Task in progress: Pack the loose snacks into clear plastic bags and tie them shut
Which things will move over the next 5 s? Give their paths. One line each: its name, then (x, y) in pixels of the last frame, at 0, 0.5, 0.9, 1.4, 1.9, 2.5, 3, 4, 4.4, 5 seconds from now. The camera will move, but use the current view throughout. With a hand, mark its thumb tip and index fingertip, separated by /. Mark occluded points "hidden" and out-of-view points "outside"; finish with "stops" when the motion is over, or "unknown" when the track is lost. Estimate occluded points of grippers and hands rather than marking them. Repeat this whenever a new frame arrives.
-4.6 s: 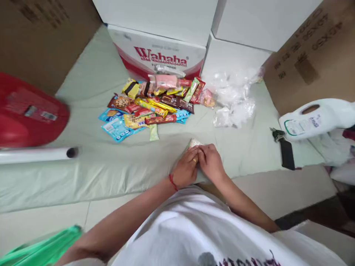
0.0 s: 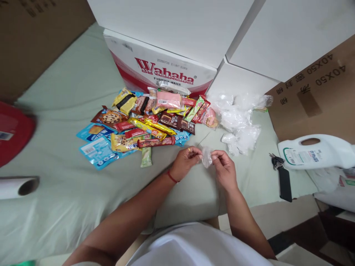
clear plastic bag: (206, 157) (211, 155) (201, 156) (205, 155) (203, 161) (204, 165) (210, 165) (205, 167) (191, 177) (187, 191)
left hand: (205, 156)/(200, 156) (200, 152)/(196, 151) (192, 147)/(187, 146) (196, 146)/(190, 146) (197, 143)/(190, 146) (190, 137)/(190, 147) (203, 153)/(197, 145) (198, 150)/(196, 151) (168, 159)/(165, 162) (164, 173)/(166, 168)
right hand: (213, 155)/(211, 155) (232, 152)/(223, 150) (210, 161)/(210, 160) (216, 154)/(216, 155) (224, 164)/(226, 161) (219, 159)/(220, 159) (231, 158)/(232, 159) (218, 176)/(217, 164) (216, 176)/(219, 167) (214, 185)/(211, 183)

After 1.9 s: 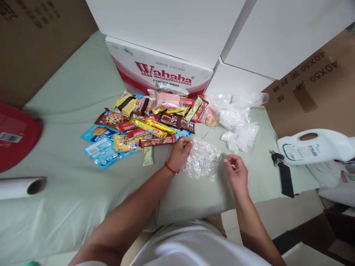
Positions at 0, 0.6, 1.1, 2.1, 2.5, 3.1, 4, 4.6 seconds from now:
clear plastic bag: (203, 159) (204, 162) (210, 161) (205, 164) (191, 174) (189, 189) (190, 187) (194, 183)
left hand: (197, 141)/(190, 145) (190, 135)/(190, 145) (203, 150)/(196, 143) (198, 147)/(196, 150) (169, 157)/(166, 160) (166, 171)/(167, 166) (179, 187)/(166, 163) (171, 177)/(167, 170)
right hand: (223, 160)/(226, 158) (219, 155)/(219, 156) (230, 154)/(231, 156) (217, 172)/(217, 161) (216, 172)/(219, 164) (215, 181)/(211, 180) (214, 176)/(211, 168) (222, 153)/(220, 159)

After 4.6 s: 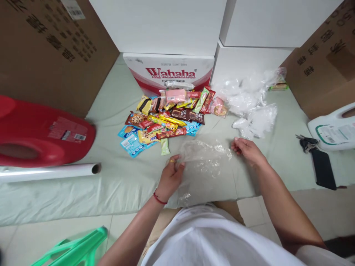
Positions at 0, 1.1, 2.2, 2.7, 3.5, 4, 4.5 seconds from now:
clear plastic bag: (205, 168) (211, 178) (200, 176) (199, 176) (207, 168) (203, 167) (198, 171)
left hand: (184, 162)/(181, 157) (191, 168)/(187, 159) (182, 187)/(177, 173) (176, 198)/(176, 185) (195, 182)/(204, 171) (174, 156)/(178, 152) (172, 153)/(175, 154)
right hand: (231, 139)/(231, 146) (201, 159)/(196, 155) (183, 143)/(183, 145) (189, 140)/(187, 132) unknown

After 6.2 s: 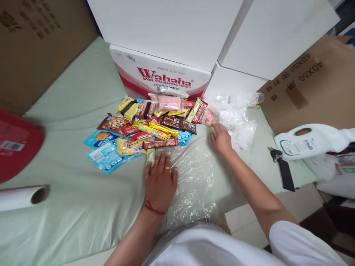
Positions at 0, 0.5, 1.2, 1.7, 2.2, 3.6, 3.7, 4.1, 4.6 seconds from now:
clear plastic bag: (191, 181) (189, 180) (192, 177) (190, 184) (191, 189) (187, 197) (187, 197) (187, 197) (180, 195)
small pink snack packet: (209, 117) (207, 117) (207, 113) (205, 137) (203, 138) (178, 179) (178, 179) (181, 178) (181, 178)
left hand: (174, 168)/(169, 156) (173, 169)/(170, 157) (173, 169)/(171, 157) (173, 169)/(171, 158) (173, 169)/(172, 158) (147, 169)/(156, 156) (147, 169)/(157, 157) (155, 171)/(161, 165) (143, 198)/(152, 184)
right hand: (212, 133)/(210, 125) (207, 127)/(212, 125) (203, 115)/(211, 113) (206, 142)/(208, 138) (201, 140)/(207, 137) (179, 192)/(176, 169) (180, 188)/(176, 172) (197, 224)/(191, 202) (209, 217)/(197, 210)

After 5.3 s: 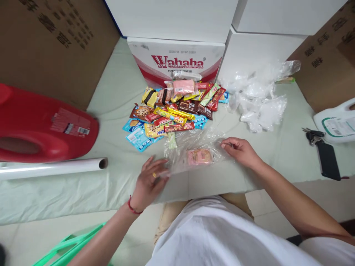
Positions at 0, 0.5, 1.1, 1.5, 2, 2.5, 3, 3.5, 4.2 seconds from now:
clear plastic bag: (195, 155) (196, 154) (202, 151) (188, 150) (195, 157) (192, 161) (194, 160) (210, 155) (193, 154)
right hand: (221, 145)/(220, 148) (210, 130)/(209, 126) (196, 141)/(198, 137) (199, 156)/(196, 159) (200, 176)/(201, 178) (200, 176)/(202, 179) (200, 176)/(199, 177) (226, 142)/(223, 141) (199, 152)/(199, 155)

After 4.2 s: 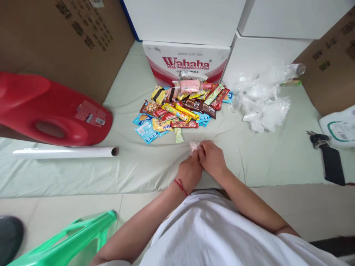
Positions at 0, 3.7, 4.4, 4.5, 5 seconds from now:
small pink snack packet: (195, 148) (289, 71) stops
clear plastic bag: hidden (234, 125) (230, 104) (222, 115) (217, 121)
left hand: (197, 162)/(201, 155) (176, 162)/(179, 150) (211, 126)/(209, 130) (209, 124)/(204, 133) (206, 121)/(204, 127)
right hand: (201, 146)/(200, 149) (304, 81)/(300, 81) (235, 90)/(235, 93) (229, 102)/(232, 106) (221, 121)/(223, 124)

